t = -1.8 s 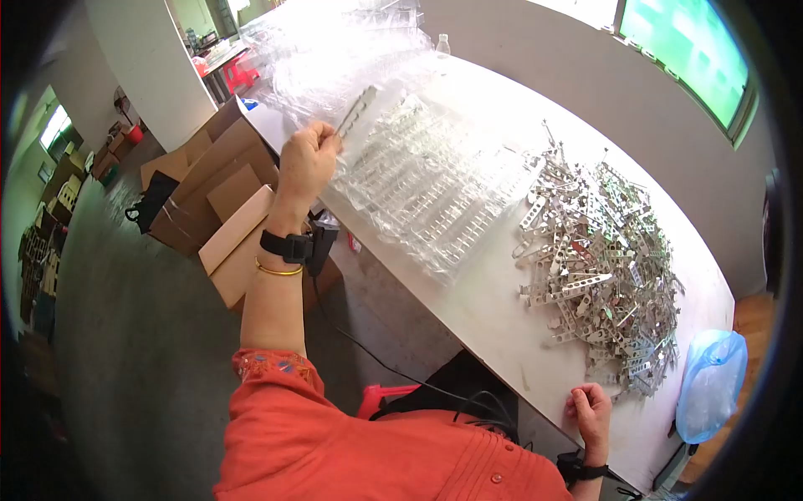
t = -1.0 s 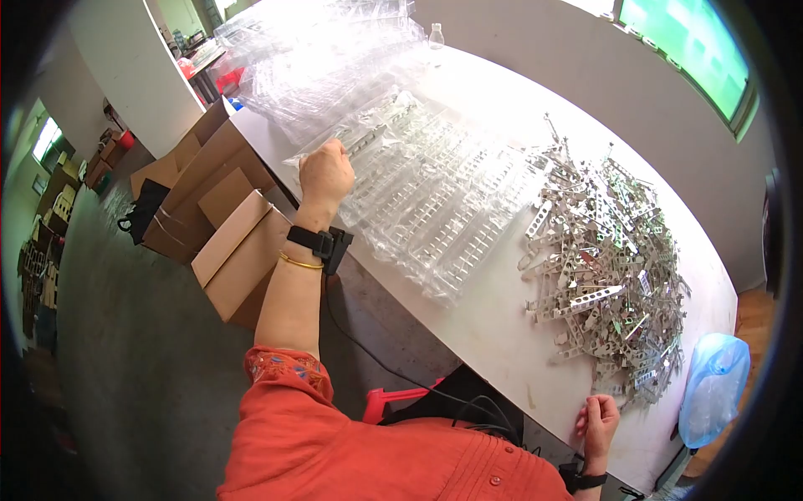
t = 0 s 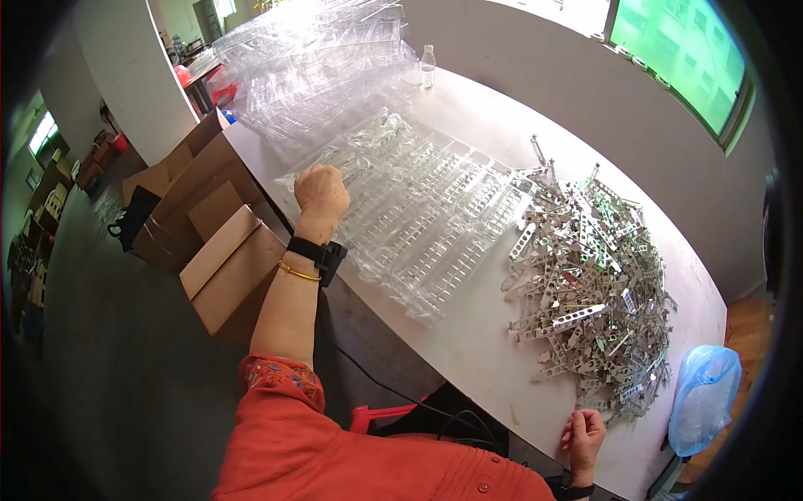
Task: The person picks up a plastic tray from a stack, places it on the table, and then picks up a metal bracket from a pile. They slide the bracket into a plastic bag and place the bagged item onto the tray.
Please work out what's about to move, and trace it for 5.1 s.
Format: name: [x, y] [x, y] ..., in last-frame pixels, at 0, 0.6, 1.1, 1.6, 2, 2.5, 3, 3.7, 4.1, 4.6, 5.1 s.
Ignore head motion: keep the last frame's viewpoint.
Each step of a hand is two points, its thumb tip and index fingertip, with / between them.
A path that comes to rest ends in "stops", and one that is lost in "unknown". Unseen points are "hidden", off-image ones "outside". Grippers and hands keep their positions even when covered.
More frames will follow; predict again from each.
left hand: [333, 187]/[332, 185] [334, 192]/[334, 188] [342, 190]/[335, 189] [402, 259]/[400, 255] [499, 417]/[492, 413] [520, 400]/[510, 395] [520, 388]/[512, 393] stops

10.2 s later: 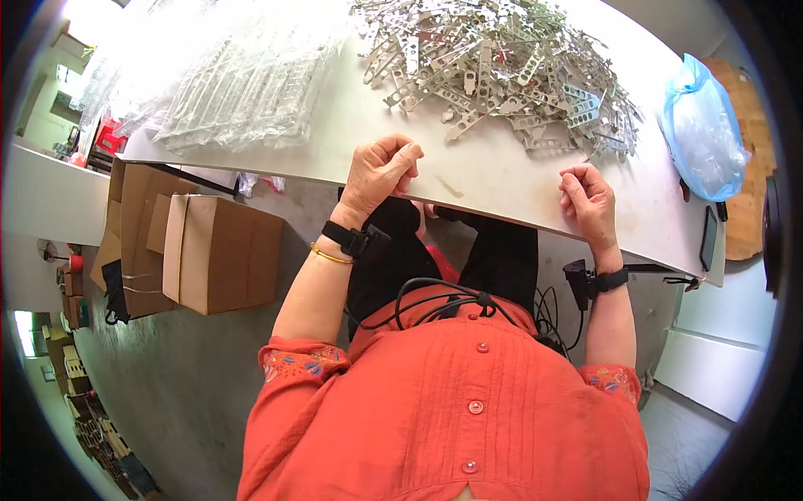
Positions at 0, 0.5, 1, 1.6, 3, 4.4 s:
right hand: [567, 176]/[562, 175] [566, 175]/[563, 175] [567, 176]/[563, 172] [568, 173]/[565, 169] [568, 174]/[565, 177] [511, 97]/[511, 66]

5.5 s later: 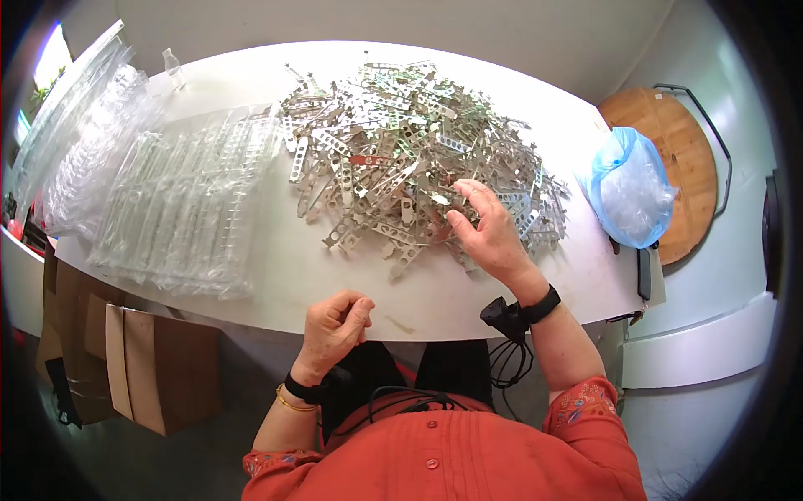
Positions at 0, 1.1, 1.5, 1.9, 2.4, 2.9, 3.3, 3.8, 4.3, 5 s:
perforated metal bracket: hidden hidden [479, 232] [488, 250] [489, 268] [488, 277] [485, 290] [480, 299] [477, 306] [455, 299]
perforated metal bracket: hidden hidden [454, 186] [464, 199] [471, 221] [460, 222] [449, 218] [423, 221] stops
perforated metal bracket: hidden hidden [468, 192] [476, 205] [479, 224] [475, 227] [457, 238] [462, 226] [463, 224] [449, 263]
left hand: [367, 302]/[372, 310] [368, 302]/[372, 309] [368, 298]/[373, 306] [373, 293]/[377, 302] [436, 274]/[430, 274] [463, 253]/[457, 266] [445, 237]/[442, 248] [453, 269]/[443, 279] [454, 262]/[451, 273] [421, 298]/[423, 303]
right hand: [458, 211]/[463, 182] [478, 199]/[479, 196] [502, 251]/[501, 248] [503, 274]/[503, 266] [512, 284]/[509, 277] [503, 294]/[502, 284] [508, 301]/[502, 293] [510, 310]/[505, 302] [508, 313]/[501, 305] [500, 302]/[488, 295]

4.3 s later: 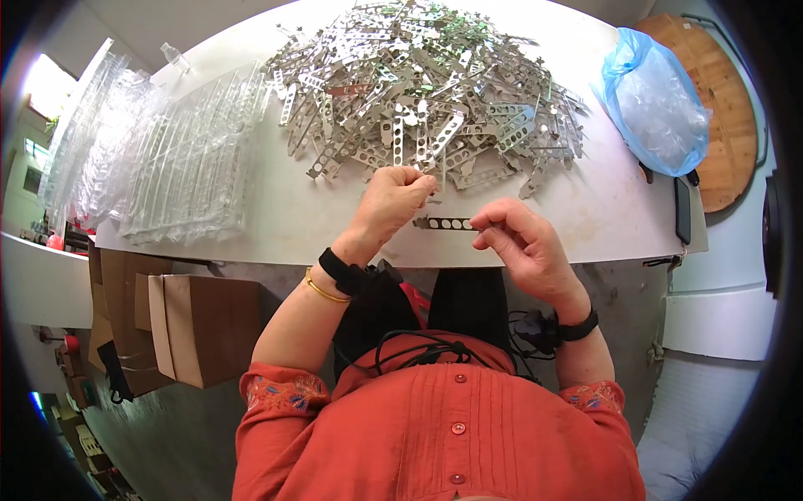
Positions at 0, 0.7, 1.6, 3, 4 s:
perforated metal bracket: [449, 224] [432, 219] [426, 224] [424, 223] [432, 220]
perforated metal bracket: [443, 138] [435, 184] stops
left hand: [433, 179]/[434, 193] [394, 218]/[400, 224] [384, 222]/[390, 223] [381, 221]/[391, 219] [386, 218]/[394, 235]
right hand: [489, 233]/[480, 223] [484, 222]/[472, 214] [471, 222]/[463, 208] [472, 223]/[466, 208] [485, 213]/[473, 228]

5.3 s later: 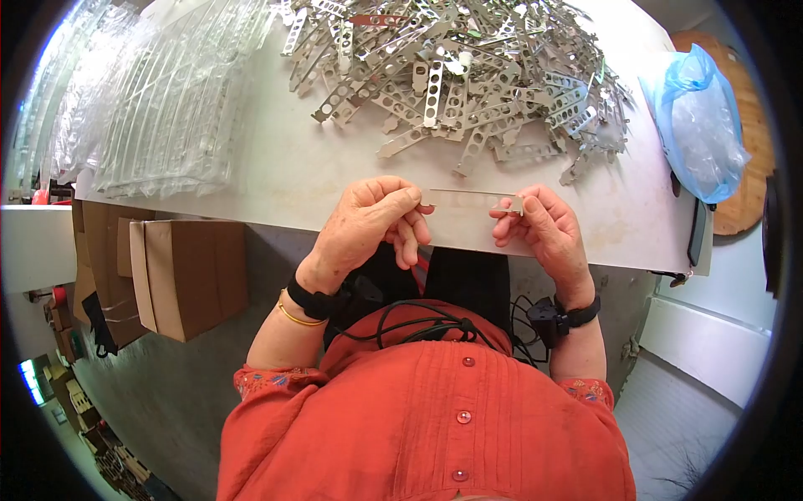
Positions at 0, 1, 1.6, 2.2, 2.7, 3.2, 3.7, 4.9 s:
perforated metal bracket: [470, 199] [472, 201] [506, 236] [481, 220] [440, 208] [431, 202] [411, 206] [436, 209]
perforated metal bracket: [400, 143] [400, 143] [400, 143] [400, 143] [400, 143] [400, 143] [402, 140] [415, 212]
left hand: [413, 190]/[425, 212] [413, 186]/[425, 207] [434, 220]/[441, 205] [428, 246]/[445, 219] [406, 226]/[407, 210] [405, 225]/[407, 198] [400, 225]/[400, 200] [372, 168]/[386, 163]
right hand: [534, 198]/[516, 208] [531, 206]/[516, 210] [508, 259]/[515, 265] [445, 240]/[457, 241] [473, 195]/[478, 189] [468, 143]/[468, 137] [426, 128]/[426, 123] [471, 256]/[459, 253]

